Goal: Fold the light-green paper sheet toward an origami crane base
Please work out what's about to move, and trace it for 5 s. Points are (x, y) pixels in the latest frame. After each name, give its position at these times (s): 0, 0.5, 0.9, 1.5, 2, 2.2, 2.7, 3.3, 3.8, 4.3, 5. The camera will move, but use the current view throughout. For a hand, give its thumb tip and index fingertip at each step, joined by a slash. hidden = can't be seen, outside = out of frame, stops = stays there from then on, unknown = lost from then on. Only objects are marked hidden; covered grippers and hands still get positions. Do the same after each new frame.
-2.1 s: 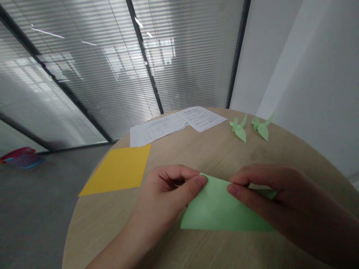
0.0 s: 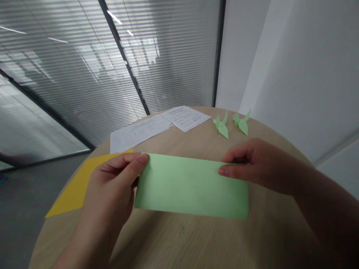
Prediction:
light-green paper sheet: (192, 186) (182, 172) (181, 172) (180, 172) (184, 169) (186, 167) (192, 177) (191, 177) (190, 178) (191, 178) (194, 176)
right hand: (217, 172)/(226, 182) (223, 146)/(220, 154) (223, 147)/(217, 153) (223, 145)/(223, 159) (219, 141)/(225, 155) (214, 143)/(220, 154) (210, 157)/(214, 163) (210, 158)/(211, 161) (200, 166)/(191, 167) (194, 168)/(195, 170) (197, 179)/(193, 167)

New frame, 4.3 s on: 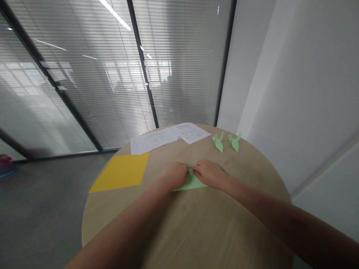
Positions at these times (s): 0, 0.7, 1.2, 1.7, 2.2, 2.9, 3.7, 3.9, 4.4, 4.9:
light-green paper sheet: (192, 180) (194, 178) (194, 179) (194, 179) (193, 181) (194, 179) (205, 204) (197, 202) (196, 197) (195, 196)
left hand: (188, 176)/(187, 174) (194, 182)/(190, 176) (192, 189)/(189, 173) (178, 191)/(188, 173) (169, 196)/(189, 178) (181, 185)/(188, 175) (181, 189)/(184, 189) (176, 186)/(177, 186) (184, 188)/(193, 186) (186, 187)/(194, 179)
right hand: (195, 173)/(196, 175) (197, 181)/(194, 172) (199, 189)/(194, 172) (209, 190)/(196, 172) (218, 189)/(197, 170) (212, 162)/(202, 156) (206, 181)/(202, 177) (202, 188)/(198, 185) stops

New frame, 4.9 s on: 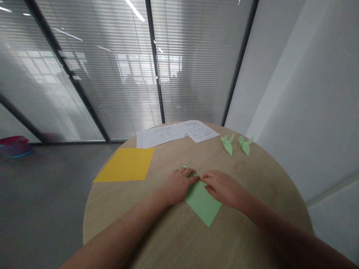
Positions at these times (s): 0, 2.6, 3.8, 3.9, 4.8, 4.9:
left hand: (190, 186)/(200, 179) (192, 181)/(198, 179) (188, 184)/(182, 182) (187, 185)/(180, 182) (187, 185)/(177, 181) (188, 184)/(177, 182)
right hand: (206, 186)/(202, 187) (212, 193)/(206, 192) (212, 189)/(209, 188) (215, 189)/(213, 190) (221, 191)/(227, 192) (221, 193)/(226, 192)

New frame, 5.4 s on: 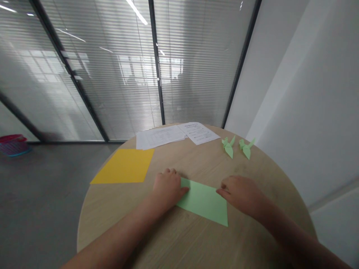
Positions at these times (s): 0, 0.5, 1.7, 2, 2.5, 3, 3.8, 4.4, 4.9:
light-green paper sheet: (199, 199) (200, 195) (199, 193) (198, 193) (192, 167) (198, 190) (197, 191) (187, 161) (186, 175)
left hand: (187, 188)/(177, 181) (186, 185)/(180, 178) (185, 184)/(181, 178) (189, 183)/(187, 175) (186, 162)/(188, 170) (195, 171)/(194, 180) (196, 170)/(195, 180) (177, 155)/(178, 153) (170, 162)/(167, 167)
right hand: (219, 189)/(225, 193) (217, 193)/(216, 186) (215, 186)/(218, 184) (212, 183)/(215, 184) (217, 163)/(208, 163) (211, 173)/(216, 184) (208, 171)/(207, 178) (207, 177)/(212, 184) (219, 176)/(215, 179)

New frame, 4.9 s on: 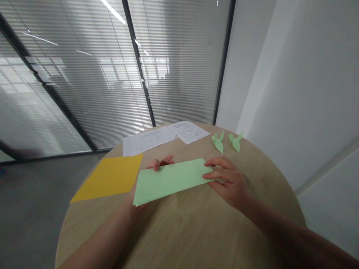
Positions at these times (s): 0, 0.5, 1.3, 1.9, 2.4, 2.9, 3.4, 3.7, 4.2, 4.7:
light-green paper sheet: (174, 179) (180, 172) (186, 180) (183, 213) (191, 232) (195, 230) (202, 217) (204, 209) (200, 217) (204, 229)
right hand: (208, 176)/(204, 180) (211, 174)/(205, 180) (203, 165)/(201, 162) (194, 189)/(198, 187) (196, 205)/(195, 205) (200, 205)/(198, 207) (205, 195)/(206, 196) (208, 191)/(209, 191) (204, 196)/(204, 196) (203, 207)/(201, 208)

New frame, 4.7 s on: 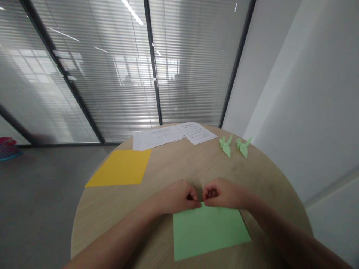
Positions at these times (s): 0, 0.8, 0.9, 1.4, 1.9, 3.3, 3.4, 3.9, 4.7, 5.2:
light-green paper sheet: (209, 227) (208, 234) (207, 232) (197, 219) (194, 197) (190, 190) stops
left hand: (198, 206)/(195, 213) (199, 209)/(195, 215) (198, 208)/(196, 213) (190, 198)/(187, 204) (185, 184)/(180, 191) (181, 186)/(186, 180) (181, 186)/(187, 178) (181, 186)/(188, 178) (182, 182)/(190, 178) (182, 182)/(190, 177)
right hand: (208, 206)/(206, 206) (212, 211)/(208, 211) (214, 209)/(210, 210) (224, 200)/(222, 201) (220, 174)/(217, 174) (207, 187)/(205, 186) (205, 190)/(204, 188) (202, 192)/(199, 192) (203, 191)/(199, 193) (204, 192)/(199, 187)

